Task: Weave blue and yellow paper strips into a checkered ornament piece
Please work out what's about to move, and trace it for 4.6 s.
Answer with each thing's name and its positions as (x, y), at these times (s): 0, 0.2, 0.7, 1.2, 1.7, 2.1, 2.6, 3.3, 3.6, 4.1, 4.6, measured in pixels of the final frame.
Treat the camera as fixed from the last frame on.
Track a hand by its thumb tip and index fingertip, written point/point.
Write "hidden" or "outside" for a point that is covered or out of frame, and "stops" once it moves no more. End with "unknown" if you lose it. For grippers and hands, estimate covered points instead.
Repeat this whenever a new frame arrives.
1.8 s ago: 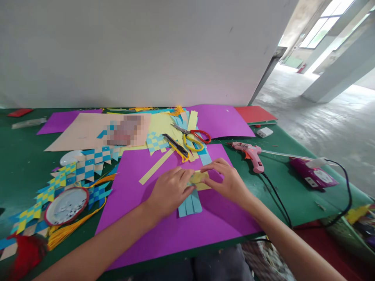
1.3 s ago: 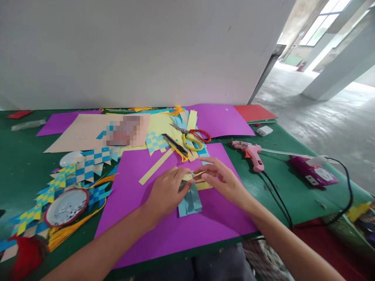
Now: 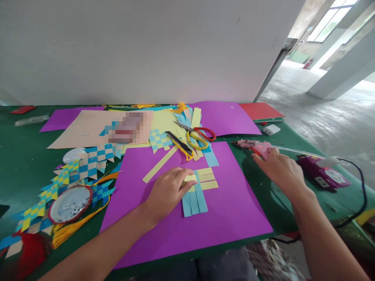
pink hot glue gun: (258, 148) (261, 148) (248, 149) (224, 163) (223, 163) (222, 163) (224, 163) (221, 161) (221, 162) (222, 162) (227, 163)
right hand: (253, 155)/(268, 155) (256, 154)/(272, 155) (251, 162)/(259, 152) (232, 175)/(235, 169) (232, 175)/(234, 168) (232, 174)/(233, 168) (234, 174)/(234, 167) (233, 174)/(232, 167) (233, 176)/(233, 169) (234, 175)/(234, 169) (233, 175)/(238, 166)

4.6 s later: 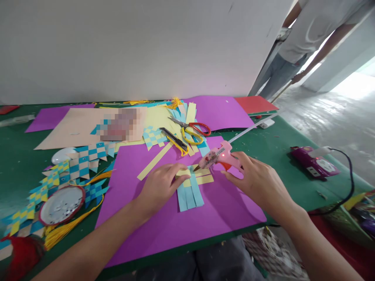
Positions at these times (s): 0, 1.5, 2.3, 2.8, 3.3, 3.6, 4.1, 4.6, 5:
pink hot glue gun: (221, 157) (257, 149) (259, 151) stops
left hand: (189, 175)/(186, 171) (191, 185)/(191, 178) (189, 183)/(192, 177) (190, 184)/(195, 177) (194, 188)/(196, 175) (195, 189)/(198, 176) (189, 180)/(191, 161) (187, 193)/(192, 176) (186, 194)/(191, 178)
right hand: (227, 169)/(232, 160) (246, 160)/(254, 150) (203, 189)/(197, 181) (203, 190)/(197, 181) (203, 189)/(197, 180) (203, 189)/(197, 180) (203, 190)/(197, 180) (201, 198)/(195, 188) (200, 202)/(194, 191)

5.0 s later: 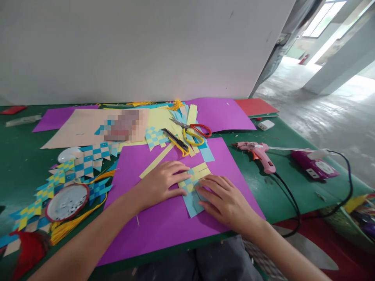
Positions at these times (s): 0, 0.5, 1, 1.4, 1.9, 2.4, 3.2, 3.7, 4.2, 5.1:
pink hot glue gun: (258, 152) (258, 152) (258, 152) (258, 152) (258, 152) (258, 150) (227, 170) stops
left hand: (187, 193)/(192, 177) (187, 191)/(191, 178) (188, 192)/(190, 178) (196, 190)/(192, 185) (198, 183)/(192, 184) (193, 182)/(190, 185) (192, 181)/(190, 185) (198, 186)/(190, 183) (193, 180)/(190, 180) (191, 178)/(189, 177)
right hand: (200, 201)/(195, 190) (199, 209)/(193, 195) (210, 207)/(204, 187) (209, 201)/(204, 196) (214, 180)/(206, 177) (251, 158)/(265, 158) (235, 182)/(244, 180) (231, 183)/(239, 181) stops

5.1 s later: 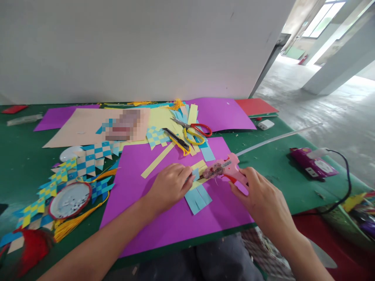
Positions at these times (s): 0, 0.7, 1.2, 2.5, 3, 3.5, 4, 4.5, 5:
pink hot glue gun: (227, 169) (226, 171) (246, 157) (246, 146) stops
left hand: (193, 176)/(191, 176) (192, 176)/(191, 176) (189, 180)/(193, 178) (192, 189)/(194, 181) (192, 190)/(193, 183) (191, 189)/(192, 187) (192, 189)/(197, 184) stops
right hand: (235, 182)/(241, 180) (234, 185)/(241, 182) (246, 170)/(258, 167) (215, 180)/(209, 178) (210, 181)/(209, 182) (203, 204)/(201, 194) (203, 205)/(200, 193) (211, 189)/(215, 191) (212, 190)/(205, 185)

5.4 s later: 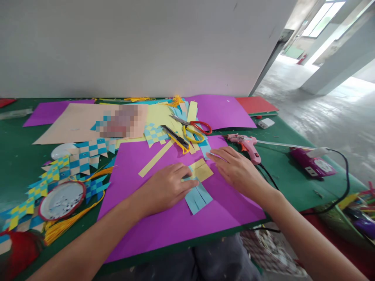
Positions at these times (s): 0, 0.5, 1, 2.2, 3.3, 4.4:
blue and yellow woven paper piece: (197, 185) (197, 185) (197, 185) (195, 185) (195, 194) (196, 194)
left hand: (192, 189)/(197, 185) (190, 188)/(197, 185) (191, 188)/(197, 184) (191, 186)/(197, 182) (188, 198)/(194, 187) (192, 206)/(194, 189)
right hand: (217, 166)/(206, 160) (225, 154)/(222, 157) (259, 170)/(257, 172) (215, 201)/(210, 193) (206, 202)/(203, 196) (208, 190)/(207, 178)

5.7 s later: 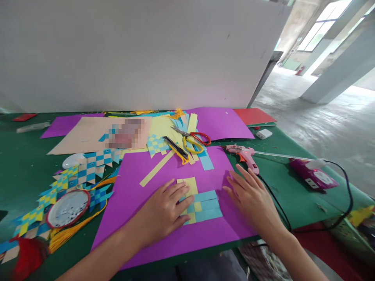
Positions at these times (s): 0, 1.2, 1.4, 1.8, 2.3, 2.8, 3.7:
blue and yellow woven paper piece: (195, 204) (192, 198) stops
pink hot glue gun: (245, 155) (245, 155) (245, 155) (245, 155) (245, 153) (248, 147) (224, 179)
left hand: (190, 215)/(194, 200) (195, 215)/(197, 197) (195, 212)/(199, 198) (189, 205)/(196, 203) stops
right hand: (225, 188)/(223, 178) (211, 198)/(209, 185) (212, 198)/(205, 189) (211, 203)/(200, 203) (238, 159)/(251, 160) (246, 157)/(254, 156) (234, 191)/(236, 183)

